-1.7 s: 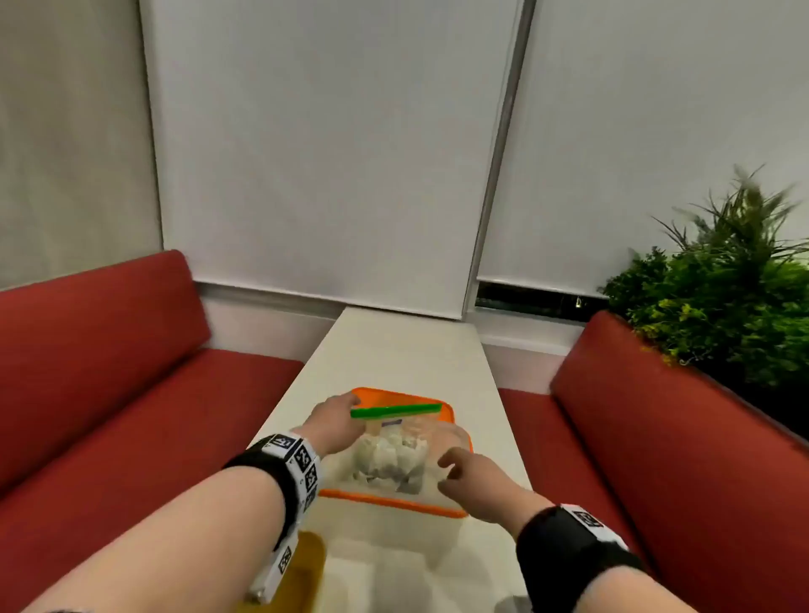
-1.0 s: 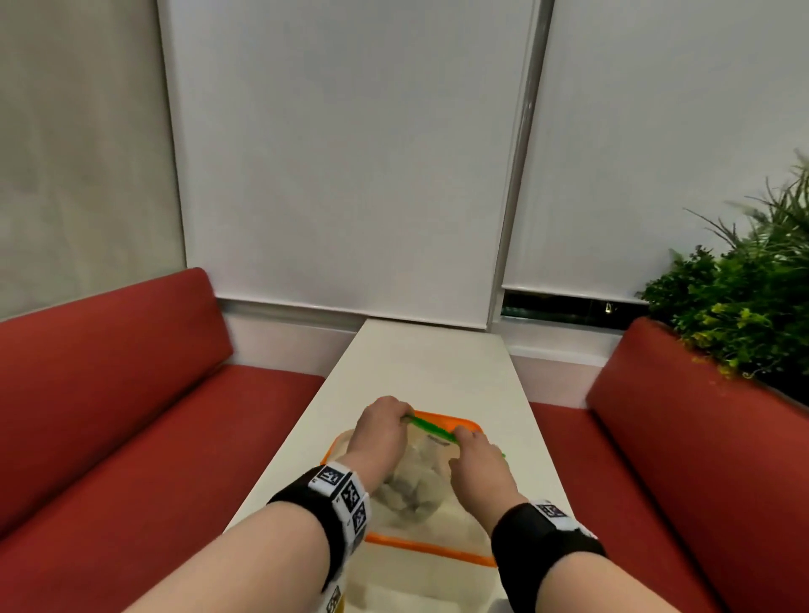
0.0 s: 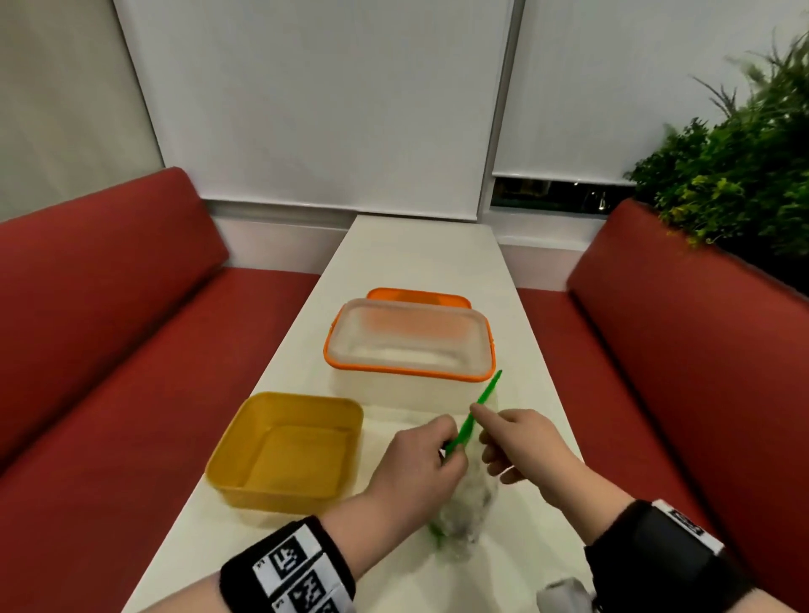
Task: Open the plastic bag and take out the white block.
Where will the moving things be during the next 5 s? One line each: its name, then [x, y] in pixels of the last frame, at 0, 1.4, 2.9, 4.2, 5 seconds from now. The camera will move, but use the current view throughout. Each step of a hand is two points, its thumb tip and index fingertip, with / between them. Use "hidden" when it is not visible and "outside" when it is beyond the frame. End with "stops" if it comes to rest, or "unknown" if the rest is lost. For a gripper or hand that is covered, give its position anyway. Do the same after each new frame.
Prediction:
clear plastic bag with green zip: [465, 493] [457, 499] [462, 517] [463, 535] [462, 542]
left hand: [459, 446]/[447, 456] [448, 469]/[441, 454] [431, 455]/[437, 457] [419, 478]/[418, 492] [452, 534]/[450, 495]
right hand: [471, 410]/[481, 446] [467, 467]/[465, 480] [474, 486]/[484, 487] [492, 511]/[485, 513] [484, 538]/[470, 511]

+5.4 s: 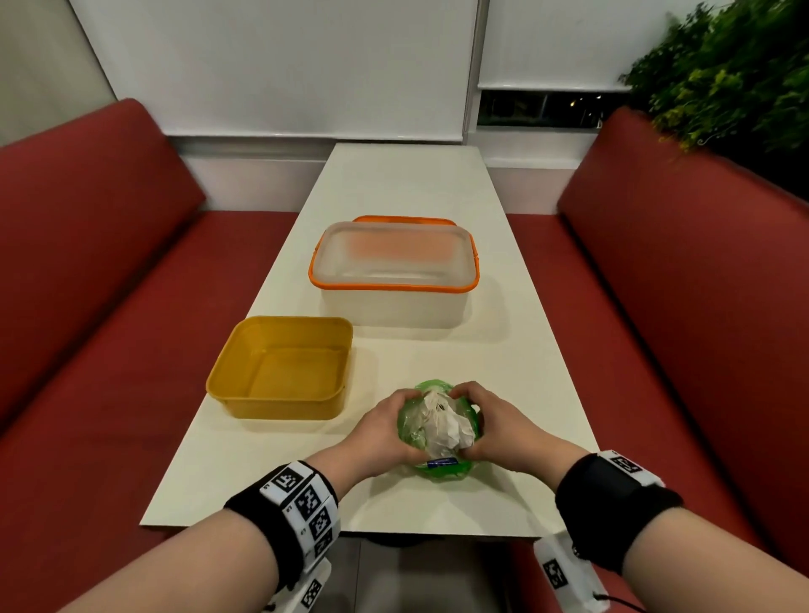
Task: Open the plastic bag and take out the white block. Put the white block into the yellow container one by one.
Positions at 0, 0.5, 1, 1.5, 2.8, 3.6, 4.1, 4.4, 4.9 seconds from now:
clear plastic bag with green zip: [439, 432] [443, 414] [443, 406] [442, 405] [437, 414] stops
bunch of white tea bags: hidden hidden hidden [458, 367] [402, 373] [403, 370] [394, 375] [358, 365] [323, 346]
white tea bag: hidden hidden hidden hidden hidden [468, 341] [403, 351] [378, 350] [336, 349]
left hand: [432, 460]/[420, 392] [444, 437]/[420, 377] [434, 415]/[420, 367] [414, 365]/[421, 356] [414, 374]/[422, 370] [414, 357]/[422, 364] [404, 362]/[418, 359] [376, 361]/[379, 342] [335, 344]/[336, 329]
right hand: [460, 454]/[449, 397] [458, 419]/[447, 375] [453, 394]/[477, 398] [474, 365]/[477, 368] [462, 380]/[465, 384] [479, 336]/[483, 339] [410, 361]/[414, 354] [366, 349]/[369, 337] [340, 334]/[340, 337]

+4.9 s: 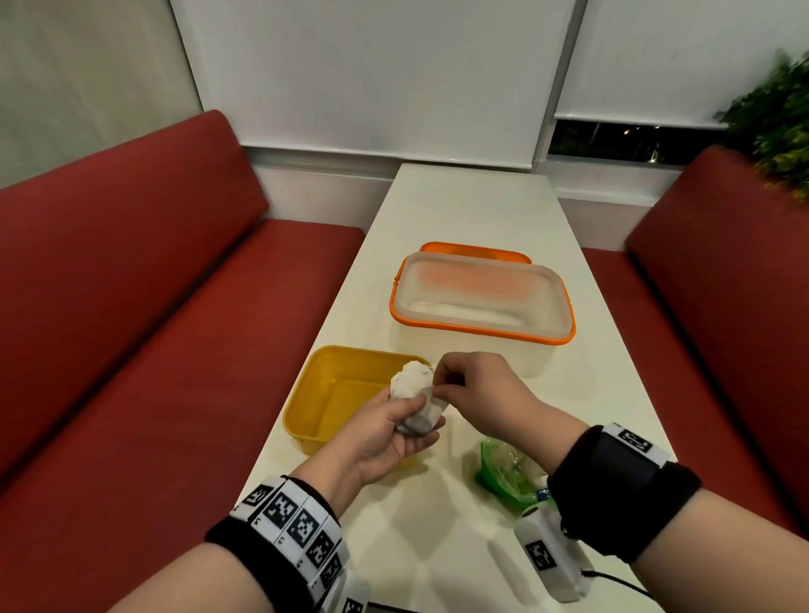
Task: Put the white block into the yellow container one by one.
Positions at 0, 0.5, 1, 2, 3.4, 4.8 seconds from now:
bunch of white tea bags: [413, 396] [349, 376] [351, 377] [360, 383] [364, 388] [356, 384]
white tea bag: [430, 402] [411, 369] [405, 377] [410, 379] hidden hidden
left hand: [428, 396]/[427, 378] [350, 369]/[367, 370] [358, 372]/[364, 365] [364, 375]/[370, 374] [365, 386]/[364, 380] [367, 389]/[358, 371]
right hand: [436, 387]/[437, 391] [424, 349]/[415, 354] [409, 363]/[406, 366] [408, 364]/[408, 352] [415, 364]/[411, 369] [413, 366]/[409, 369]

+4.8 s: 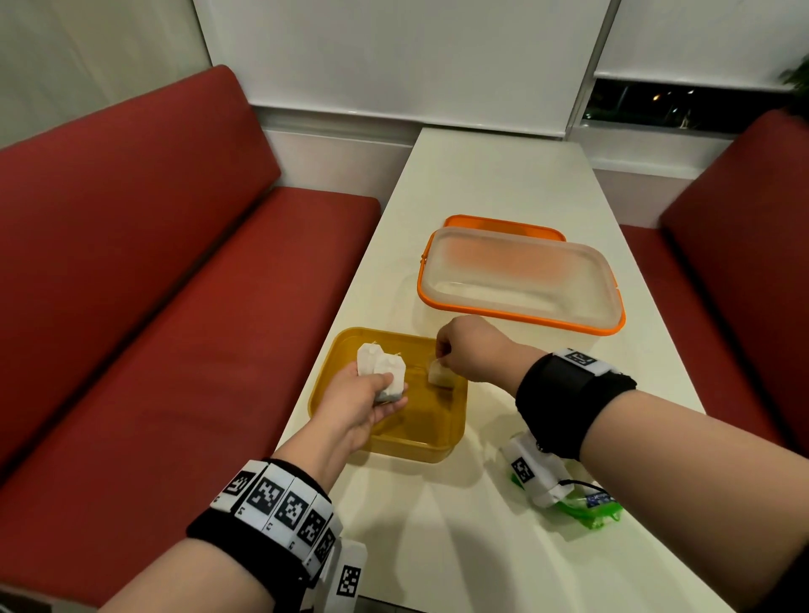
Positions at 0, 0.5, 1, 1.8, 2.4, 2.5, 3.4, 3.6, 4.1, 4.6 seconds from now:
bunch of white tea bags: [380, 372] [383, 374] [389, 368] [374, 360] [373, 369] [372, 370] [405, 370] [414, 372] [433, 388] [440, 385]
white tea bag: hidden hidden [403, 377] [435, 375] [437, 389] [436, 388] hidden hidden hidden hidden
left hand: [394, 378]/[382, 357] [395, 380]/[385, 359] [406, 381]/[401, 357] [383, 357]/[393, 357] [379, 368]/[392, 366] [379, 368]/[391, 368] [411, 363]/[423, 365] [419, 369]/[429, 364] [401, 374]/[412, 364] [399, 375]/[410, 365]
right hand: [443, 354]/[439, 357] [442, 358]/[439, 356] [403, 351]/[403, 344] [442, 350]/[436, 354] [445, 367]/[440, 373] [443, 369]/[438, 372] [411, 346]/[407, 342] [420, 351]/[418, 354] [443, 369]/[440, 375] [446, 368]/[444, 359]

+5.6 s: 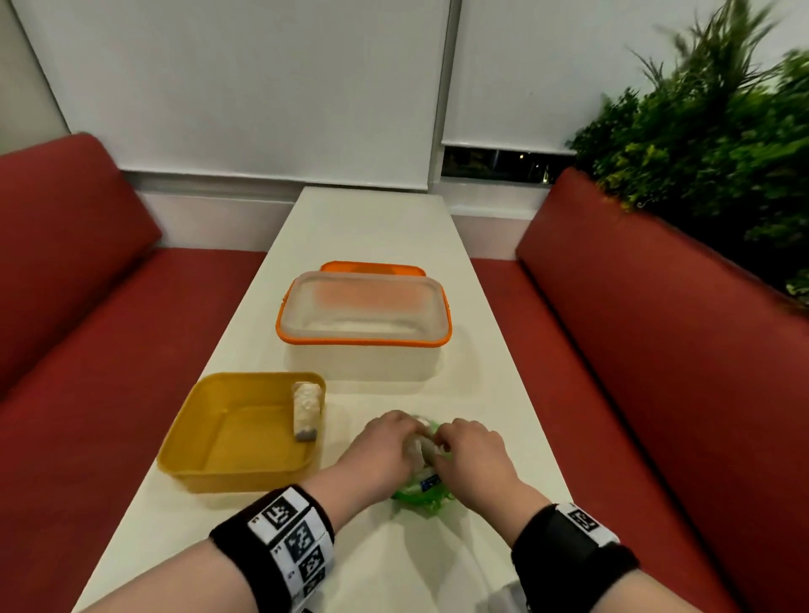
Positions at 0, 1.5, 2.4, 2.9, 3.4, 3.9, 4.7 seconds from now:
bunch of white tea bags: hidden [377, 412] [385, 425] [392, 425] [385, 448] [338, 458] [256, 437]
white tea bag: hidden hidden [428, 416] [418, 421] [385, 437] [351, 454] [306, 414]
left hand: [415, 446]/[429, 423] [386, 406]/[396, 404] [390, 425]/[400, 417] [394, 403]/[409, 405] [396, 454]/[403, 433] [361, 466]/[361, 441] [257, 432]/[265, 416]
right hand: [430, 439]/[434, 439] [426, 420]/[425, 402] [434, 404]/[432, 408] [418, 409]/[421, 407] [396, 429]/[392, 416] [359, 439]/[356, 445] [313, 393]/[306, 397]

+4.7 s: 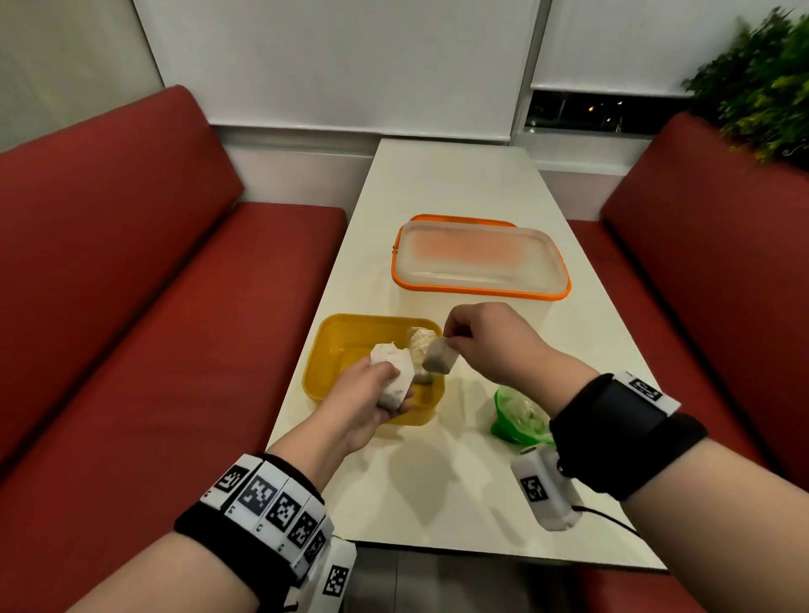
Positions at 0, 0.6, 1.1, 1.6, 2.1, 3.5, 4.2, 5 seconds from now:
bunch of white tea bags: [393, 373] [377, 375] [376, 375] [388, 366] [371, 353] [390, 357] [366, 352] [361, 356]
white tea bag: [440, 355] [420, 365] [418, 368] [424, 381] hidden hidden hidden hidden
white tea bag: hidden hidden hidden [402, 376] [421, 356] [425, 384] [425, 384] hidden
white tea bag: hidden hidden hidden hidden hidden [400, 365] [408, 364] [418, 380]
left hand: [397, 368]/[398, 354] [380, 377]/[378, 361] [380, 374]/[378, 357] [401, 371]/[392, 351] [387, 350]/[376, 339] [399, 360]/[398, 347] [377, 355]/[376, 347] [369, 356]/[370, 350]
right hand: [452, 334]/[444, 338] [424, 349]/[421, 356] [421, 360]/[421, 352] [401, 352]/[401, 346] [433, 332]/[427, 332] [391, 339]/[398, 331] [417, 340]/[412, 345] [421, 364]/[416, 359]

